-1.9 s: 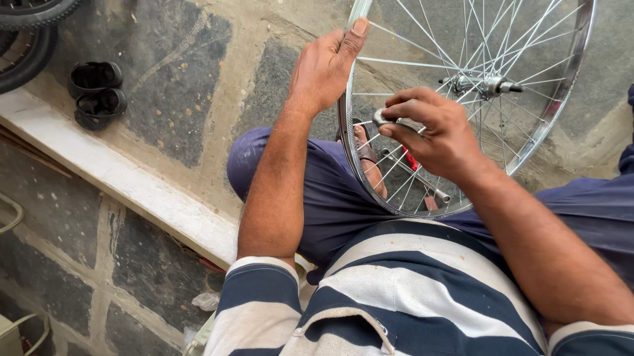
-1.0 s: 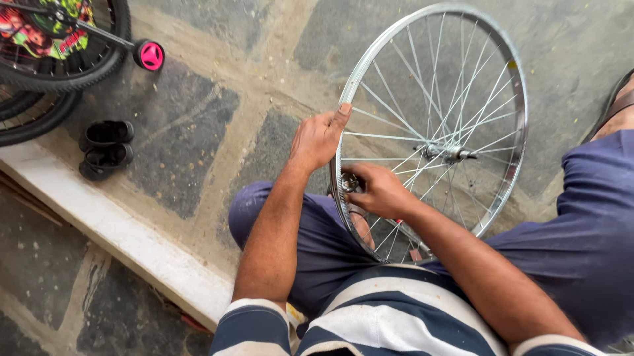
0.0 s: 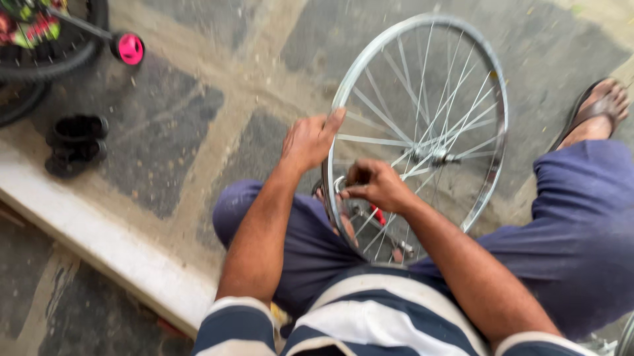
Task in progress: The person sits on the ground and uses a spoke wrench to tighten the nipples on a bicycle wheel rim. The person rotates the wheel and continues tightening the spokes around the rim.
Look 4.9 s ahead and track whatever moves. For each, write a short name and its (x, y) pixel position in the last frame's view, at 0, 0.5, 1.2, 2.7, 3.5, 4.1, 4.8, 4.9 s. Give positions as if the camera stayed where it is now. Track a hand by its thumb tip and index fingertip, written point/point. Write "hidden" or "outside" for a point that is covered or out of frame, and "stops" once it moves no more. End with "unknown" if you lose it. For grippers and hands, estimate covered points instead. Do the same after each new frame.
silver spoked bicycle wheel: (420, 146) (430, 151) stops
small round metal spoke wrench: (341, 186) (348, 185) (350, 187) (360, 177) (343, 185) stops
right hand: (341, 194)/(348, 185) (347, 190)/(354, 174) (349, 193)/(349, 174) (362, 192)/(364, 182) (339, 198)/(340, 192) (349, 199)/(348, 176) (347, 195)/(348, 180) (342, 204)/(338, 181)

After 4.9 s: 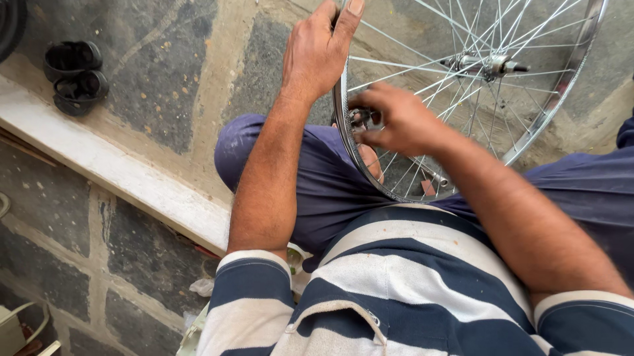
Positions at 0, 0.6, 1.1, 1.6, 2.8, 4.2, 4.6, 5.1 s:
silver spoked bicycle wheel: (473, 64) (468, 63) (471, 65) (456, 62) (457, 63) (460, 64) (462, 71) (470, 70)
small round metal spoke wrench: (361, 118) (357, 117) (361, 114) (369, 153) (354, 130) (358, 132) (362, 137) (370, 109)
left hand: (359, 6)/(338, 36) (358, 6)/(338, 40) (360, 4)/(341, 34) outside/(334, 21) outside/(334, 18) outside/(342, 10) outside (348, 7)/(335, 49)
right hand: (356, 138)/(350, 110) (355, 132)/(360, 111) (354, 124)/(357, 107) (368, 164)/(363, 154) (348, 147)/(341, 116) (352, 156)/(345, 135) (353, 154)/(355, 141) (367, 125)/(369, 112)

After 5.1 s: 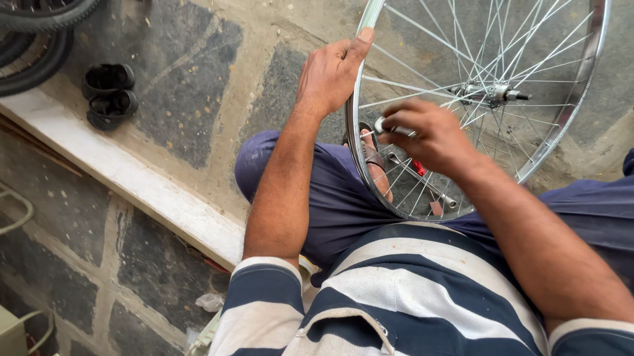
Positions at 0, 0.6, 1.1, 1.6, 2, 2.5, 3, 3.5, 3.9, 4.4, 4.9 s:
small round metal spoke wrench: (383, 125) (370, 137) (370, 137) (369, 137) (370, 139) (374, 139) (371, 139) (371, 137) (371, 137) (374, 170) (371, 142)
left hand: (367, 33)/(352, 69) (372, 35)/(354, 77) (371, 36)/(351, 79) (372, 37)/(352, 80) (374, 37)/(354, 79) (377, 37)/(357, 79) (377, 38)/(354, 79) (377, 39)/(353, 79) (377, 38)/(353, 77) (376, 44)/(357, 47) (369, 36)/(353, 72)
right hand: (380, 139)/(383, 127) (375, 141)/(375, 125) (369, 151)/(367, 118) (364, 152)/(368, 143) (366, 152)/(373, 142) (375, 139)/(375, 119) (376, 147)/(373, 121) (366, 152)/(369, 125) (364, 153)/(358, 124) (370, 177)/(367, 169) (367, 151)/(366, 140)

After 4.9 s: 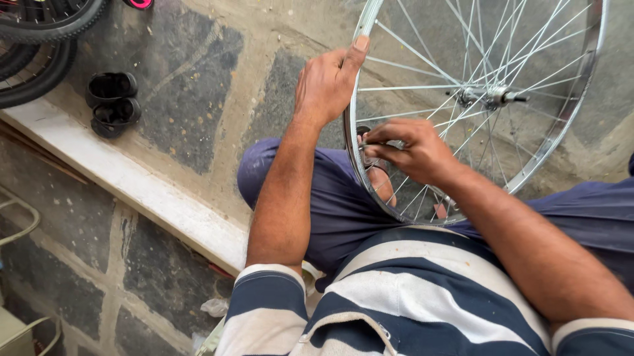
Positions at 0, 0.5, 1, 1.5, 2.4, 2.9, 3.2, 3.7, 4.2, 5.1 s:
silver spoked bicycle wheel: (477, 95) (476, 95) (475, 94) (474, 93) (473, 95) (474, 88) (465, 83) (473, 81) (475, 93) (478, 93)
small round metal spoke wrench: (369, 144) (369, 148) (373, 146) (370, 145) (370, 144) (370, 148) (368, 143) (377, 155) (370, 125) (372, 133)
left hand: (363, 42)/(349, 77) (364, 40)/(349, 77) (365, 39)/(349, 77) (369, 41)/(350, 80) (371, 43)/(352, 85) (372, 40)/(353, 76) (362, 40)/(348, 77) (354, 32)/(350, 58) (358, 42)/(359, 60) (362, 41)/(357, 66)
right hand: (366, 153)/(364, 143) (375, 153)/(371, 135) (369, 163)/(363, 136) (356, 168)/(346, 144) (363, 160)/(363, 140) (373, 143)/(367, 119) (367, 155)/(364, 132) (382, 164)/(384, 156) (375, 125)/(372, 121) (370, 150)/(371, 133)

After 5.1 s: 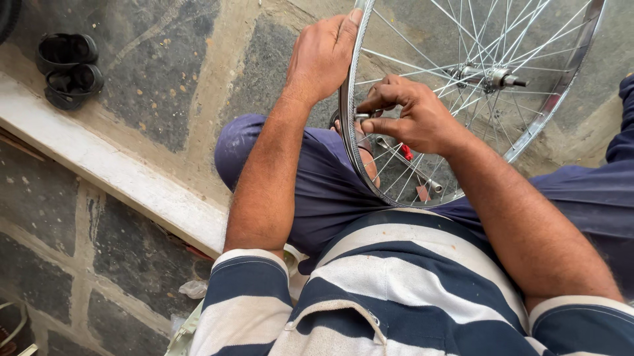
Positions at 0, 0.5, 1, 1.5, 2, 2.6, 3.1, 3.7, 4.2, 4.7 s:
small round metal spoke wrench: (364, 116) (366, 116) (362, 114) (366, 117) (366, 116) (363, 116) (381, 137) (362, 126) stops
left hand: (356, 13)/(349, 42) (358, 13)/(352, 39) (357, 16)/(348, 44) (358, 18)/(352, 44) (359, 15)/(352, 41) (353, 17)/(347, 44) (363, 12)/(342, 44) (367, 16)/(347, 58) stops
right hand: (362, 133)/(363, 115) (361, 132)/(361, 102) (354, 131)/(359, 120) (369, 123)/(373, 105) (362, 136)/(364, 107) (356, 123)/(355, 102) (380, 146)/(383, 136) (360, 135)/(363, 125) (368, 130)/(371, 109) (356, 143)/(350, 120)

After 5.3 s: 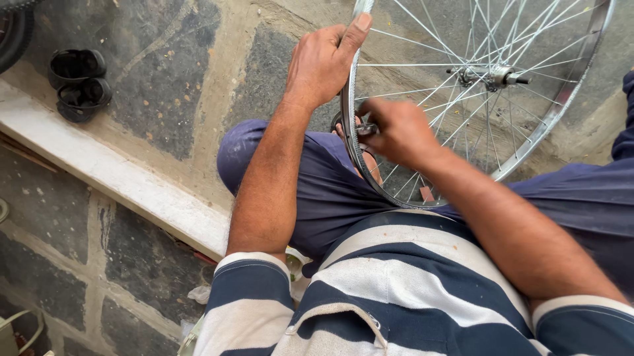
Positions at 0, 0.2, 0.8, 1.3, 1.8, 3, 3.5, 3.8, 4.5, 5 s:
silver spoked bicycle wheel: (478, 75) (476, 74) (475, 78) (473, 79) (477, 68) outside outside (455, 41) (462, 98) (453, 91)
small round metal spoke wrench: (367, 129) (367, 124) (365, 130) (365, 128) (379, 58) outside outside outside (358, 128) (345, 136)
left hand: (365, 22)/(346, 63) (363, 19)/(344, 61) (368, 23)/(347, 67) (361, 25)/(347, 61) (367, 11)/(361, 45) outside (433, 45)/outside (399, 110)/(392, 24) (322, 109)/(361, 92) (378, 20)/outside
right hand: (361, 133)/(368, 114) (364, 141)/(360, 115) (359, 136)/(352, 118) (369, 128)/(373, 116) (378, 51)/(371, 52) outside outside (607, 28)/outside (359, 145)/(357, 126) (346, 146)/(345, 111)

